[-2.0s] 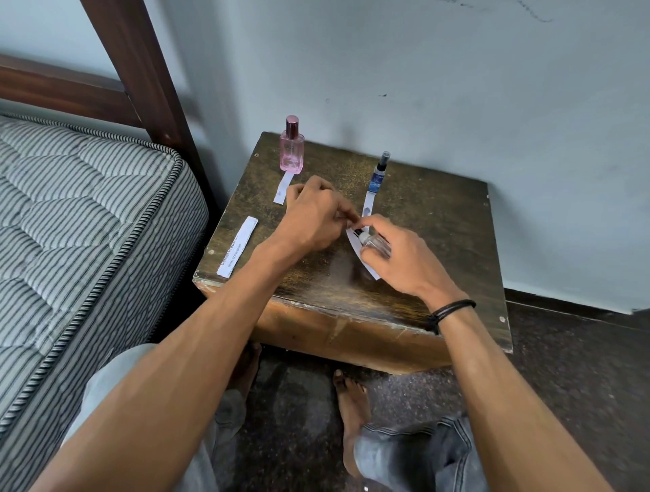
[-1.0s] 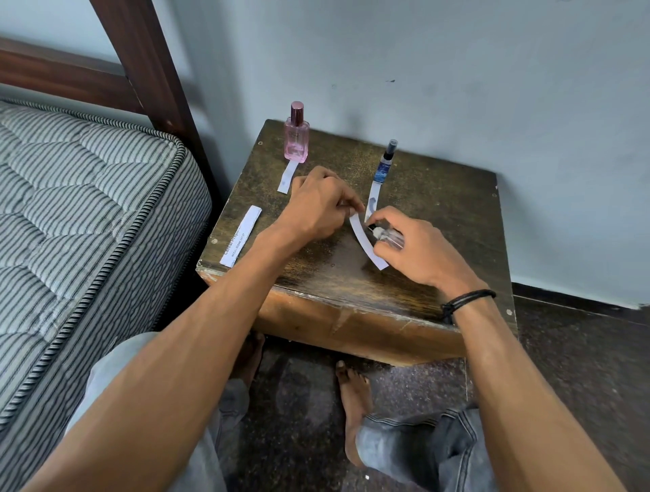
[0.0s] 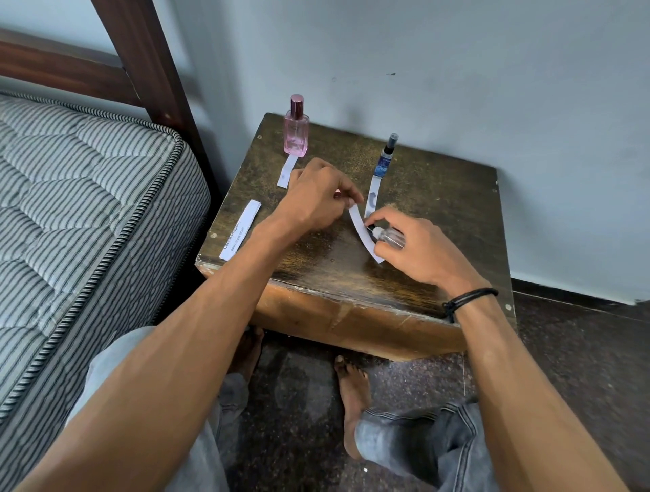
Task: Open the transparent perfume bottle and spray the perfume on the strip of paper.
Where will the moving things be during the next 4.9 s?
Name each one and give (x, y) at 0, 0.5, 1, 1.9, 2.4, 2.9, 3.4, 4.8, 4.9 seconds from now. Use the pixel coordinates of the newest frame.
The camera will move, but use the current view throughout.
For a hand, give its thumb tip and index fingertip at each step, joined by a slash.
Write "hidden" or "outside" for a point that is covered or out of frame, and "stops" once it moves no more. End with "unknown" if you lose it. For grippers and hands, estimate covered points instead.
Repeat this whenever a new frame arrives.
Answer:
transparent perfume bottle: (390, 236) (382, 232) (402, 238) (413, 233) (395, 240) (393, 241) (395, 243) (409, 215) (409, 216)
right hand: (376, 247)/(367, 225) (369, 243)/(369, 221) (383, 248)/(381, 232) (397, 242)/(393, 224) (379, 249)/(368, 233) (377, 251)/(369, 238) (380, 256)/(375, 237) (405, 212)/(408, 194) (406, 215)/(411, 195)

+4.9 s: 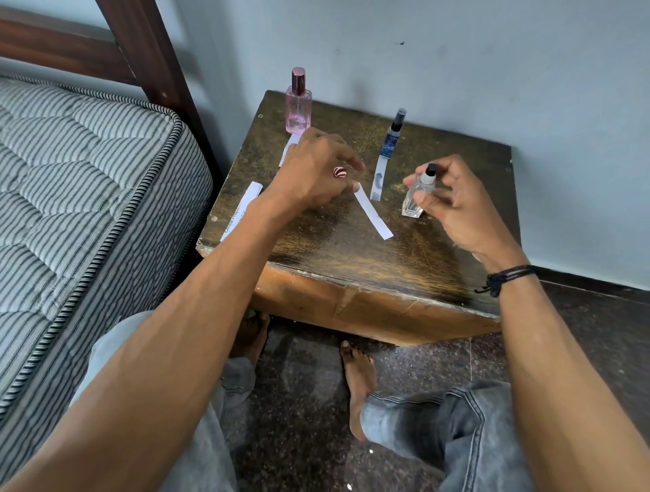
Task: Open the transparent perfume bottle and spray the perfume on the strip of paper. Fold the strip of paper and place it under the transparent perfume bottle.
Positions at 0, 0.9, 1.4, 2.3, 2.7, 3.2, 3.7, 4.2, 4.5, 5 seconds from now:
transparent perfume bottle: (417, 197) (421, 195) (420, 196) (421, 202) (418, 200) (379, 164) (313, 166) stops
metallic pink bottle cap: (340, 172) (389, 145) (435, 160) (436, 178) (435, 177) (388, 145) (320, 138) stops
left hand: (358, 182)/(362, 164) (387, 154)/(390, 129) (429, 167)/(441, 141) (431, 184)/(449, 162) (426, 183)/(449, 163) (383, 178)/(399, 118) (317, 167)/(328, 112) (320, 169)/(327, 118) (324, 164)/(321, 104) (289, 98)/(284, 66)
right hand: (414, 195)/(419, 174) (407, 220)/(406, 184) (405, 211)/(407, 189) (407, 203)/(409, 181) (403, 203)/(406, 186) (362, 181)/(365, 162) (367, 182)/(362, 175) (353, 188)/(357, 183) (354, 190)/(358, 186) (371, 176)/(375, 173)

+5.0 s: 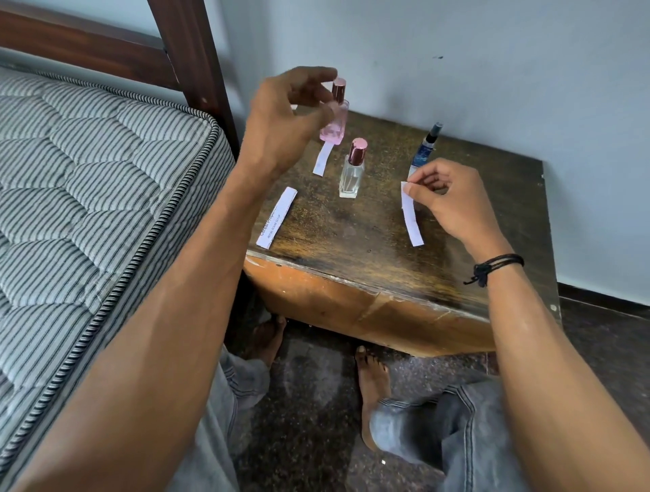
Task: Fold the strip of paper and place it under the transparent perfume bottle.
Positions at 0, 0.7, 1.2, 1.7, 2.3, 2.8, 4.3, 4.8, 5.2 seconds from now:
transparent perfume bottle: (351, 178) (351, 178) (351, 178) (351, 178) (351, 178) (351, 178) (350, 175) (398, 169) (454, 174)
metallic pink bottle cap: (357, 151) (357, 151) (357, 151) (357, 151) (357, 151) (357, 151) (353, 152) (404, 144) (463, 150)
white paper strip: (410, 214) (497, 187) (514, 228) (509, 222) (507, 219) stops
left hand: (336, 108)/(333, 77) (436, 162)/(449, 167) (477, 255)/(487, 237) (500, 263)/(504, 246) (506, 258)/(503, 243) (505, 258)/(504, 243) (344, 171)/(345, 152) (399, 167)/(395, 150) (456, 177)/(450, 165)
right hand: (405, 185)/(410, 183) (511, 166)/(527, 154) (518, 206)/(532, 186) (509, 200)/(521, 189) (512, 198)/(511, 191) (511, 195)/(505, 190) (338, 184)/(349, 160) (387, 177)/(393, 151) (446, 186)/(460, 158)

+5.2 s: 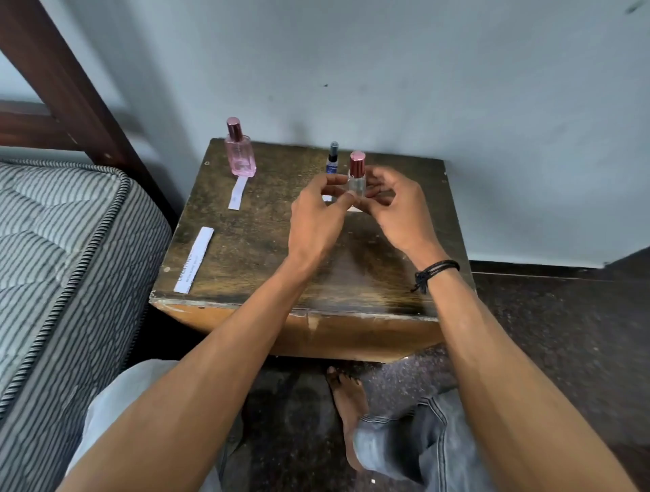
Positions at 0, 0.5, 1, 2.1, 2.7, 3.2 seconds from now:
transparent perfume bottle: (355, 188) (411, 187) (425, 184) (420, 183) stops
metallic pink bottle cap: (357, 164) (417, 164) (434, 162) (428, 160) stops
left hand: (354, 191)/(347, 181) (389, 208)/(402, 181) (403, 217)/(415, 181) (407, 220)/(411, 180) stops
right hand: (350, 200)/(358, 172) (409, 198)/(426, 183) (423, 196)/(440, 182) (422, 196)/(435, 180) (421, 194)/(434, 178) (424, 200)/(441, 171)

